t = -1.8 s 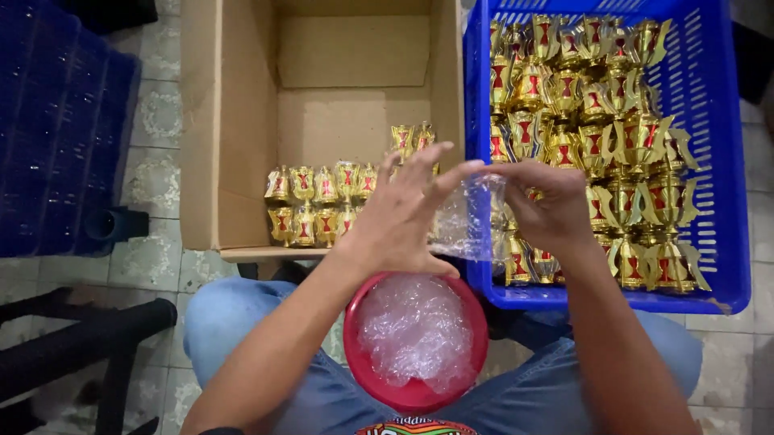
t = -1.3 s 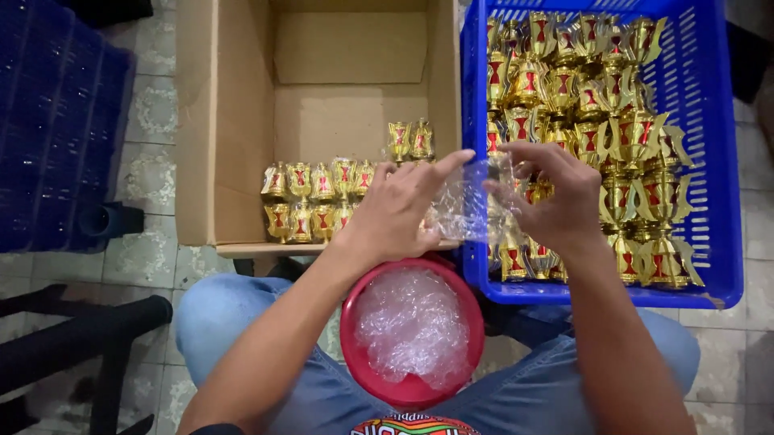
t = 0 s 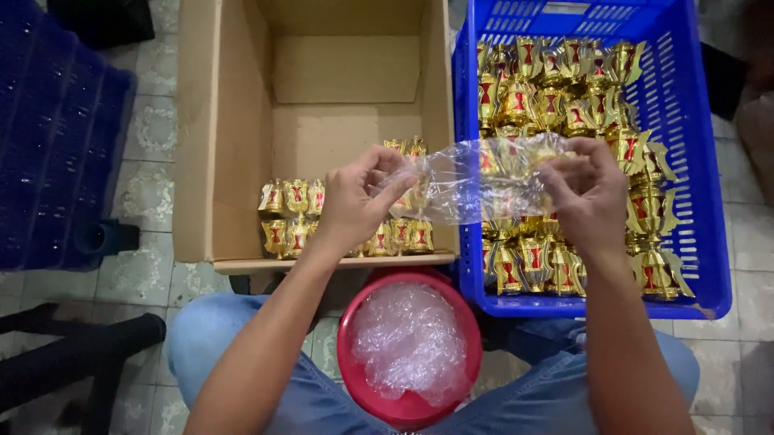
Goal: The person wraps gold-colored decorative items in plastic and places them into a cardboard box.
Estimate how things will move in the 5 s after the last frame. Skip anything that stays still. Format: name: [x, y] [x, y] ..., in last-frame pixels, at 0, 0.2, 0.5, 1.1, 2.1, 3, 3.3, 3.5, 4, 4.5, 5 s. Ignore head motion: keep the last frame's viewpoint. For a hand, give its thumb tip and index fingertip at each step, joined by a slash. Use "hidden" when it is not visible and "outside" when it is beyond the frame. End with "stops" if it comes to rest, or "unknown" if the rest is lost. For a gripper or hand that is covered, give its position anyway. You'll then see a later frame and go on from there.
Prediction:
clear plastic bag: [478, 180] [471, 181] [478, 168] [491, 167] [489, 177] [477, 166] [489, 150] [493, 150] [498, 155] [493, 189] [472, 178]
left hand: [415, 181]/[405, 169] [416, 178]/[407, 157] [416, 177]/[390, 158] [402, 175]/[399, 170] [419, 181]/[415, 181] [387, 153]/[382, 150] [406, 162]/[413, 173] [403, 164]/[412, 175] [416, 190]/[415, 181] [398, 155]/[406, 158] [366, 140]/[373, 147]
right hand: [549, 167]/[554, 152] [566, 171]/[540, 178] [563, 196]/[544, 183] [543, 177]/[546, 172] [536, 177]/[537, 162] [543, 168]/[542, 170] [565, 155]/[562, 157] [562, 157]/[562, 161] [580, 150]/[583, 152] [566, 178]/[573, 164] [524, 245]/[541, 198]

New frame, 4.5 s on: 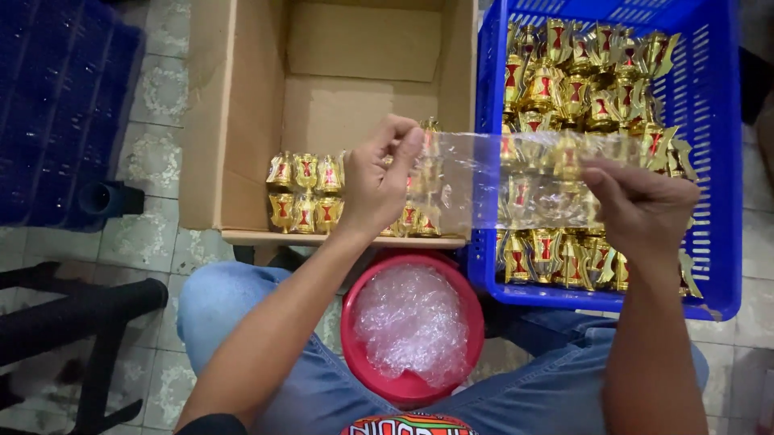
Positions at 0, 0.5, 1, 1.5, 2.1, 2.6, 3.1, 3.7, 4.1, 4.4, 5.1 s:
clear plastic bag: [514, 180] [493, 167] [495, 198] [483, 252] [440, 262] [424, 222] [443, 224] [452, 215] [466, 210] [476, 208] [464, 221]
gold trophy ornament with red emblem: [545, 251] [545, 251] [545, 251] [545, 251] [545, 251] [545, 251] [545, 251] [545, 251] [551, 225] [577, 185] [526, 211]
left hand: [419, 138]/[427, 142] [384, 122]/[391, 130] [410, 158]/[395, 167] [485, 304]/[504, 193] [446, 251]/[498, 203] [446, 242]/[453, 158] [437, 236]/[473, 159] [436, 238]/[465, 174] [456, 238]/[476, 167] [463, 237]/[487, 160] [471, 247]/[487, 168]
right hand: [590, 173]/[598, 159] [542, 239]/[564, 192] [588, 204]/[577, 205] [507, 239]/[514, 255] [518, 227]/[510, 232] unknown

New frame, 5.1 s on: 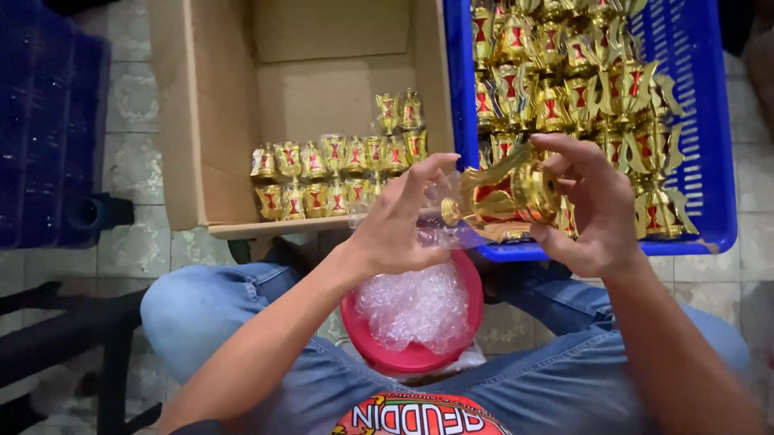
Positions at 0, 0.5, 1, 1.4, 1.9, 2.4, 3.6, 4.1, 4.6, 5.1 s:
clear plastic bag: [433, 217] [435, 224] [439, 226] [428, 231] [435, 246] [438, 212] [492, 152] [461, 198] [459, 222] [457, 189]
gold trophy ornament with red emblem: [502, 196] [504, 208] [460, 207] [435, 210] [433, 243] [424, 210] [488, 166] [446, 219] [428, 229] [419, 222]
left hand: [446, 243]/[450, 158] [437, 260]/[450, 170] [458, 254]/[452, 164] [454, 227]/[450, 166] [452, 213]/[460, 209] [451, 214]/[449, 210] [399, 207]/[414, 217] [440, 243]/[446, 188] [441, 252]/[441, 204] [432, 231]/[429, 191]
right hand: [538, 229]/[541, 143] [548, 240]/[526, 157] [482, 227]/[497, 178] [488, 214]/[480, 179] [474, 232]/[483, 226] [482, 193]/[469, 196] [534, 167]/[551, 170] [506, 200]/[519, 187] [500, 214]/[497, 187] [572, 138]/[575, 139]

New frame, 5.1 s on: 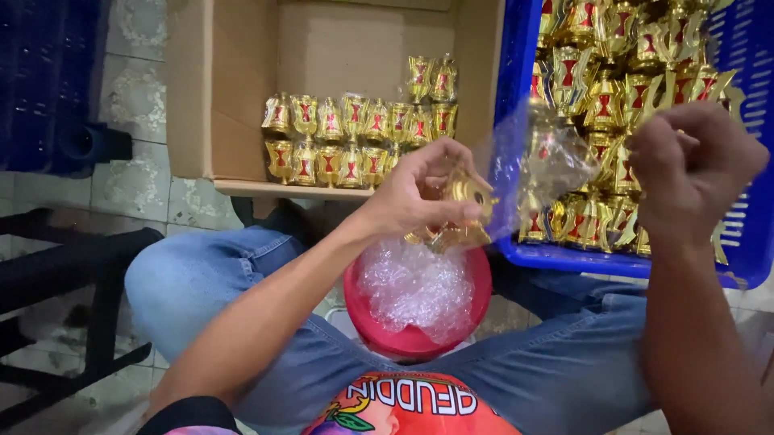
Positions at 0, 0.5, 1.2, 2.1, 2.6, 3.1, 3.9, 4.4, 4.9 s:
clear plastic bag: [508, 175] [506, 169] [479, 170] [542, 152] [535, 173] [483, 171] [471, 167] [459, 168] [470, 177]
gold trophy ornament with red emblem: [457, 205] [478, 200] [487, 203] [518, 193] [514, 203] [492, 199] [468, 198] [450, 196] [455, 212]
left hand: [473, 217]/[473, 173] [493, 223]/[487, 135] [438, 163]/[443, 106] [490, 252]/[488, 157] [482, 221]/[494, 161] [461, 160]/[436, 160] [461, 150]/[449, 150] [446, 152]/[441, 141] [456, 146]/[454, 151]
right hand: [636, 135]/[640, 137] [460, 249]/[498, 183] [482, 204]/[482, 176] [497, 198]/[535, 148] [498, 208]/[514, 176] [481, 209]/[478, 175] [458, 215]/[461, 175] [462, 205]/[466, 187] [451, 210]/[465, 189]

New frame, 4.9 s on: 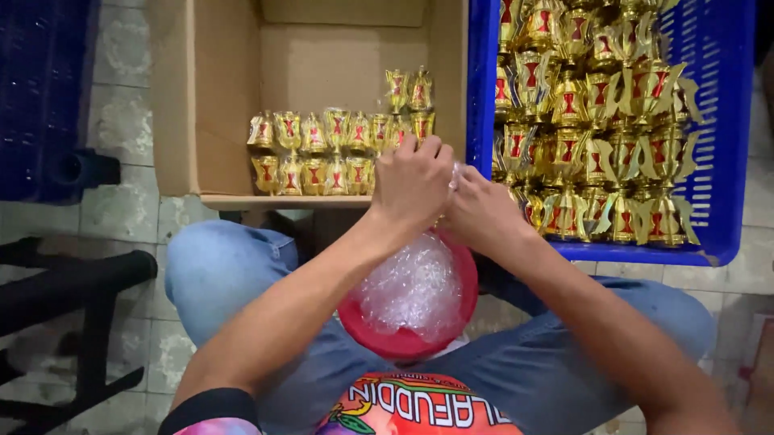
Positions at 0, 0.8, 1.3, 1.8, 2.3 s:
clear plastic bag: [455, 184] [446, 185] [492, 161] [504, 165] [508, 145]
gold trophy ornament with red emblem: [443, 217] [436, 215] [474, 174] [486, 181] [480, 161]
left hand: [439, 155]/[438, 160] [434, 164]/[434, 165] [453, 202]/[466, 134] [462, 195]/[483, 146] [468, 190]/[476, 129]
right hand: [439, 216]/[451, 196] [443, 217]/[452, 207] [465, 193]/[464, 156] [486, 210]/[485, 160] [481, 218]/[529, 113]

